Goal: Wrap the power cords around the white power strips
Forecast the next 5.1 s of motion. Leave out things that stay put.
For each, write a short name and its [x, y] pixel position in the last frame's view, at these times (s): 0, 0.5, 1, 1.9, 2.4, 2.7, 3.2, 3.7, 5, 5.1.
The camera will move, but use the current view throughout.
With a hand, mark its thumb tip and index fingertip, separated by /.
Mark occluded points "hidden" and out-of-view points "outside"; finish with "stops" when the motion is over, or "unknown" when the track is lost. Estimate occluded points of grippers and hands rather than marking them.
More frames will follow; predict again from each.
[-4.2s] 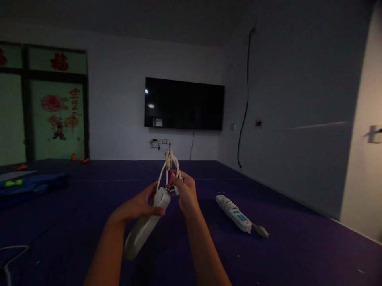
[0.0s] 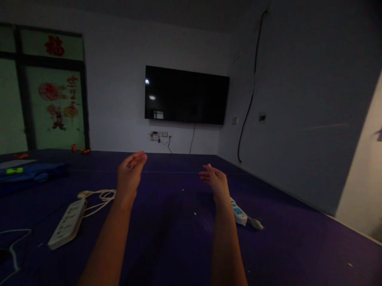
white power strip with blue sockets: [236, 211] [236, 211] [225, 198] [190, 160] [164, 168] [163, 169] [156, 167] [149, 163] [158, 174] [160, 169]
left hand: [146, 157]/[143, 153] [134, 158]/[136, 164] [140, 158]/[142, 161] [154, 162]/[154, 165] [167, 161]/[173, 167] [164, 158]/[172, 164] [162, 158]/[165, 161] [145, 154]/[153, 159] [158, 159]/[166, 162] [158, 159]/[166, 161]
right hand: [207, 164]/[202, 168] [229, 194]/[235, 194] unknown

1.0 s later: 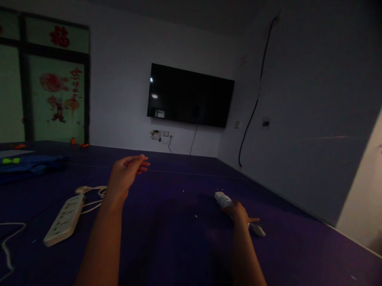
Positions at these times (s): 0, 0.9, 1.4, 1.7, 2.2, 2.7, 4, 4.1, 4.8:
white power strip with blue sockets: [239, 201] [223, 162] [176, 168] [173, 170] [165, 166] [156, 162] [166, 174] [168, 169] [159, 168]
left hand: [146, 155]/[147, 160] [161, 161]/[160, 164] [175, 161]/[179, 168] [171, 157]/[178, 164] [170, 157]/[170, 161] [151, 153]/[158, 158] [164, 158]/[172, 161] [164, 158]/[172, 160] [166, 157]/[165, 161]

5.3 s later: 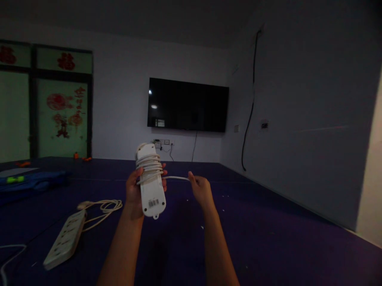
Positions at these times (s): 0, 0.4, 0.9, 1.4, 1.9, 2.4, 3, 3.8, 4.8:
white power strip with blue sockets: [151, 180] [156, 181] [163, 187] [164, 169] [148, 182] [159, 189] [164, 190] [151, 174] [149, 183]
left hand: [147, 168]/[161, 163] [153, 171]/[169, 165] [163, 173]/[171, 175] [175, 169]/[169, 166] [146, 169]/[151, 166] [158, 175]/[166, 173] [169, 178]/[170, 174] [163, 167]/[155, 168] [142, 170]/[154, 164]
right hand: [189, 172]/[191, 188] [180, 172]/[177, 173] [169, 187]/[168, 181] [175, 182]/[174, 163] [181, 172]/[181, 170] [175, 175]/[168, 172] [166, 200]/[164, 176] [162, 186]/[163, 167] [162, 185]/[163, 169]

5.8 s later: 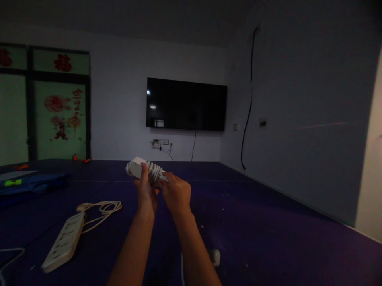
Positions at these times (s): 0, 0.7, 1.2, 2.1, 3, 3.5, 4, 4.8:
white power strip with blue sockets: [149, 172] [146, 186] [155, 191] [168, 169] [155, 190] [155, 180] [159, 192] [169, 172]
right hand: [163, 181]/[160, 177] [183, 175]/[182, 179] [167, 179]/[160, 180] [175, 178]/[178, 165] [178, 182]/[175, 189] [174, 181]/[170, 175] [163, 193]/[162, 176] [176, 178]/[177, 172]

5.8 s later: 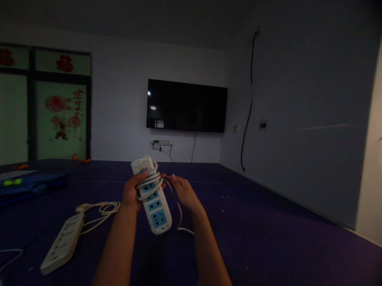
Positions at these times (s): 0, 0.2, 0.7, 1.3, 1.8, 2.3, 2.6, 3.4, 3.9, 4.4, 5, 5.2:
white power strip with blue sockets: [152, 195] [154, 195] [160, 182] [153, 189] [154, 191] [157, 196] [162, 186] [156, 182] [156, 194] [163, 188] [156, 187] [149, 191]
left hand: [148, 172]/[156, 166] [154, 173]/[159, 169] [146, 164]/[154, 166] [148, 167]/[157, 166] [144, 171]/[159, 161] [152, 175]/[163, 167] [155, 166]/[164, 169] [152, 164]/[154, 166] [148, 170]/[166, 165] [160, 169]/[167, 170] [153, 167]/[158, 168] [139, 169]/[157, 162]
right hand: [169, 178]/[162, 185] [157, 190]/[152, 182] [160, 182]/[163, 171] [178, 172]/[177, 166] [169, 177]/[164, 174] [163, 188]/[165, 180] [168, 177]/[176, 167] [179, 170]/[179, 161] [177, 177]/[172, 174] [167, 184]/[170, 172] [168, 176]/[171, 164] [187, 171]/[182, 174]

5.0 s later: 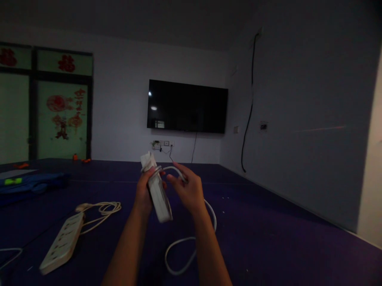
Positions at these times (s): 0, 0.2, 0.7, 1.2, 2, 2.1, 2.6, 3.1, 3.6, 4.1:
white power strip with blue sockets: [156, 187] [150, 191] [157, 195] [169, 170] [159, 203] [161, 204] [166, 196] [164, 172] [157, 193] hidden
left hand: [154, 167]/[158, 169] [140, 168]/[158, 162] [151, 173]/[166, 165] [173, 168]/[162, 163] [149, 170]/[163, 170] [153, 171]/[167, 170] [163, 169]/[169, 172] [173, 169]/[167, 167] [146, 163]/[162, 165] unknown
right hand: [169, 176]/[172, 164] [187, 171]/[183, 174] [160, 187]/[160, 185] [178, 177]/[183, 173] [177, 181]/[173, 181] [171, 179]/[165, 184] [166, 196]/[168, 184] [173, 178]/[173, 171] [185, 169]/[182, 172] [166, 182]/[167, 168]

